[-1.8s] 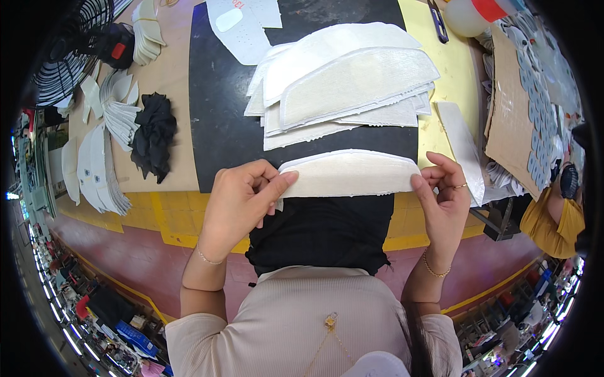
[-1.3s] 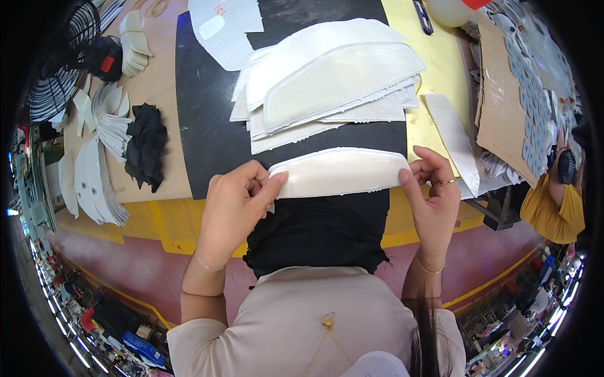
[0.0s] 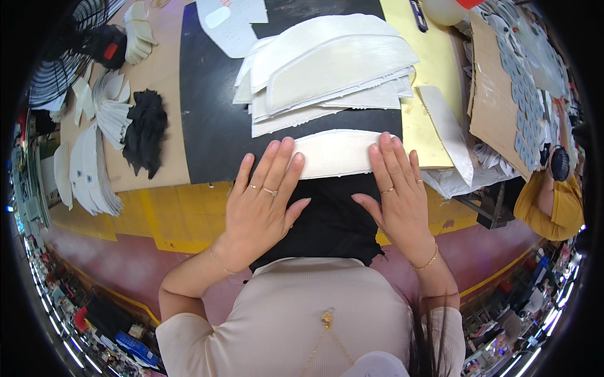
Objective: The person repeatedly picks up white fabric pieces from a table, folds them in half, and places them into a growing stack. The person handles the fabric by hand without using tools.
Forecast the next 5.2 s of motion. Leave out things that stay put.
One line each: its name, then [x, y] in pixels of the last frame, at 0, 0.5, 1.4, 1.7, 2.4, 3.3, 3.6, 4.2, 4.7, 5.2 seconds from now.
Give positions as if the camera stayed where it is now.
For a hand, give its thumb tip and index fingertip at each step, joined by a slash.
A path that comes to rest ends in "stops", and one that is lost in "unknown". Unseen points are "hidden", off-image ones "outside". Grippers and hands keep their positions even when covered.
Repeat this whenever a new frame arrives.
white fabric panel with small tag: [338, 154] [338, 154] [342, 149] [351, 150] [356, 130] [342, 69] stops
cream adhesive fabric strip: [338, 156] [326, 153] [345, 152] [346, 155] [504, 199] [449, 174] [448, 170] [431, 161] [428, 162] [427, 174]
white fabric panel marked 130: [225, 24] [225, 24] [225, 24] [225, 24] [225, 24] [225, 24] [225, 24] [220, 15] [193, 20] outside
left hand: [302, 202]/[300, 155] [247, 169]/[234, 135] [280, 169]/[273, 123] [296, 175]/[281, 119] [302, 146]/[316, 121] outside outside [221, 9]/[194, 7] [191, 12]/[179, 6] outside
right hand: [355, 196]/[370, 143] [341, 191]/[347, 146] [308, 198]/[309, 148] [318, 186]/[334, 162] [553, 221]/[547, 192] [480, 171]/[487, 147] [483, 168]/[481, 150] [451, 160]/[471, 132] [445, 160]/[459, 133] [453, 157]/[452, 138]

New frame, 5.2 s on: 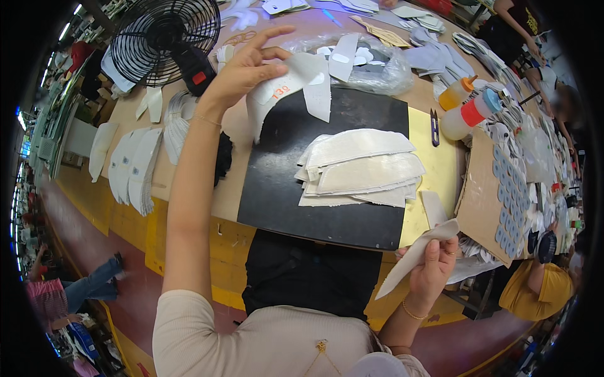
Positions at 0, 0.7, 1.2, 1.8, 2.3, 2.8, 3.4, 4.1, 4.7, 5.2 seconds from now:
cream adhesive fabric strip: [415, 254] [370, 264] [371, 273] [420, 250] [438, 256] [436, 134] [395, 119] stops
white fabric panel marked 130: [278, 83] [316, 116] [297, 119] [335, 184] [348, 228] [349, 228] [347, 228] stops
cream adhesive fabric strip: [433, 209] [433, 209] [433, 209] [433, 209] [433, 209] [433, 209] [433, 209] [432, 235] [339, 262] [351, 251]
left hand: [286, 72]/[295, 33] [308, 138]/[307, 125] [260, 115]/[251, 111] [361, 145]/[359, 137] [320, 214]/[317, 209] [303, 220]/[303, 208] [297, 219]/[298, 209] [287, 222]/[285, 209] [316, 264]/[315, 261] [306, 240]/[318, 238]
right hand: [435, 242]/[437, 229] [371, 255]/[374, 237] [381, 256]/[378, 252] [427, 252]/[439, 234] [447, 255]/[451, 241] [446, 125]/[444, 108] [438, 181]/[440, 169] [440, 243]/[449, 230] [362, 270]/[363, 266] [370, 267]/[374, 249]

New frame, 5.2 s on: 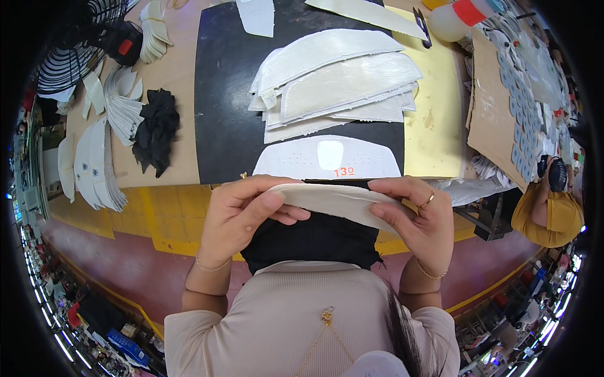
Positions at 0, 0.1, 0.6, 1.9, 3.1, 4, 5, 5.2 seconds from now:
white fabric panel marked 130: [327, 157] [327, 157] [327, 157] [328, 142] [323, 157] [347, 153] [335, 161] [334, 156]
cream adhesive fabric strip: [338, 202] [340, 202] [331, 168] [328, 154] [313, 165] [329, 171] [325, 176] [324, 169]
left hand: [278, 190]/[297, 181] [274, 189]/[293, 182] [270, 165]/[266, 173] [265, 168]/[248, 172] [272, 189]/[258, 157] [297, 172]/[302, 177] [314, 202]/[285, 169] [282, 183]/[269, 158]
right hand: [371, 209]/[373, 184] [375, 206]/[378, 184] [393, 168]/[394, 167] [385, 166]/[404, 149] [328, 201]/[336, 155] [303, 217]/[323, 175] [308, 186]/[317, 178] [305, 175]/[310, 169]

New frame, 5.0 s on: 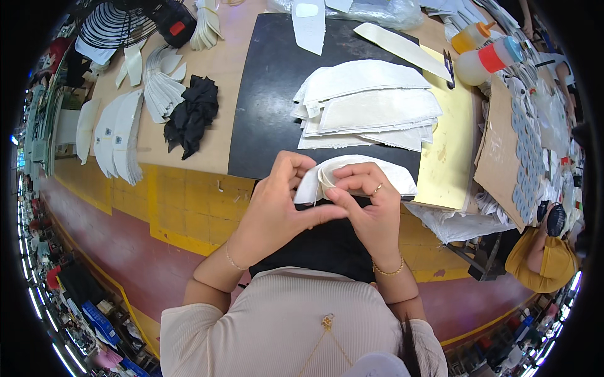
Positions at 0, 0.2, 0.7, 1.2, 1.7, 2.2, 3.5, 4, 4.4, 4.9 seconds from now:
white fabric panel marked 130: [357, 172] [356, 169] [356, 168] [353, 167] [351, 168] [363, 172] [300, 153] [300, 155] [303, 155] [389, 166]
cream adhesive fabric strip: [357, 176] [356, 173] [354, 172] [359, 173] [451, 188] [473, 257] hidden hidden hidden hidden
thin glossy cream strip: hidden hidden hidden hidden [355, 170] [368, 174] [191, 13] [254, 58] stops
left hand: [333, 205]/[312, 171] [306, 184]/[299, 159] [305, 178]/[297, 167] [303, 174]/[304, 169] [302, 171]/[306, 168] [307, 176]/[310, 169] [166, 63]/[173, 44] [273, 154]/[262, 136] [271, 155]/[260, 146] [365, 178]/[373, 155]
right hand: [331, 190]/[339, 184] [329, 180]/[333, 176] [329, 167]/[340, 170] [360, 168]/[359, 172] [502, 197]/[483, 188] [496, 258]/[488, 266] [315, 224]/[332, 226] [317, 227]/[334, 227] [314, 228]/[332, 228] [321, 232]/[341, 232]

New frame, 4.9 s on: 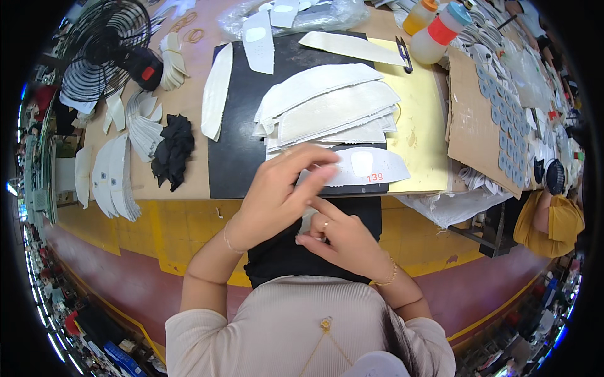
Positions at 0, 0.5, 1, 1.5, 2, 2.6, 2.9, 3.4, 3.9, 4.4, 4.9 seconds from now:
white fabric panel marked 130: [357, 167] [332, 174] stops
cream adhesive fabric strip: hidden hidden [315, 233] [332, 198] [332, 214] [338, 213] [337, 201] [333, 183] stops
left hand: [329, 183]/[334, 159] [300, 229]/[300, 195] [300, 238]/[308, 207] [275, 203]/[278, 194] [273, 225]/[278, 207] [284, 232]/[288, 216] [283, 213]/[284, 207] [282, 199]/[277, 199] stops
right hand: [303, 242]/[322, 238] [375, 236]/[388, 238] [320, 245]/[321, 202] [387, 193]/[385, 183] [389, 211]/[391, 216] [404, 217]/[406, 220] [399, 210]/[400, 204] [390, 194]/[391, 183] stops

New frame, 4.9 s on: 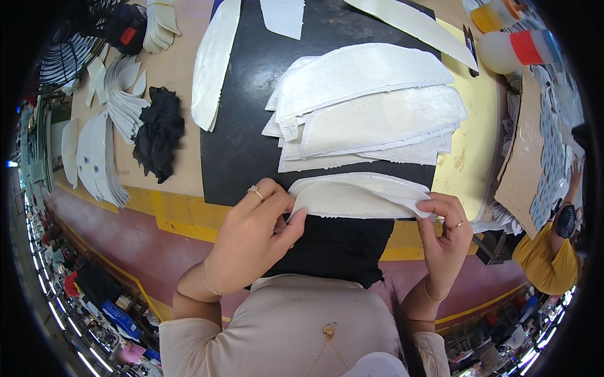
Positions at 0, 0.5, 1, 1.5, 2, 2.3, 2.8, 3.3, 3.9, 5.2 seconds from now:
white fabric panel marked 130: [361, 183] [361, 183] [361, 183] [361, 183] [360, 191] [366, 185] [363, 186] [374, 206] [376, 91] [351, 108]
cream adhesive fabric strip: [360, 198] [356, 198] [352, 197] [353, 195] [360, 189] [364, 182] [361, 183] [373, 203] [376, 93] [351, 111]
white fabric panel with patch: [282, 17] [282, 17] [282, 17] [282, 17] [282, 17] [282, 17] [282, 17] [282, 17] outside [368, 189]
white backing paper strip: hidden hidden hidden hidden [360, 243] [347, 200] [379, 232] [410, 277] hidden hidden
left hand: [302, 215]/[292, 211] [301, 211]/[290, 205] [299, 210]/[284, 209] [295, 211]/[290, 209] [285, 257]/[280, 254] [301, 242]/[293, 238] [302, 230]/[301, 229] [299, 221]/[288, 196] outside [300, 228]/[302, 220]
right hand: [423, 216]/[423, 207] [420, 218]/[422, 206] [418, 215]/[422, 203] [415, 213]/[418, 204] [418, 236]/[424, 240] [363, 240]/[378, 241] [427, 220]/[435, 228] [444, 264]/[463, 279] [477, 166]/[483, 174] [421, 223]/[421, 214]

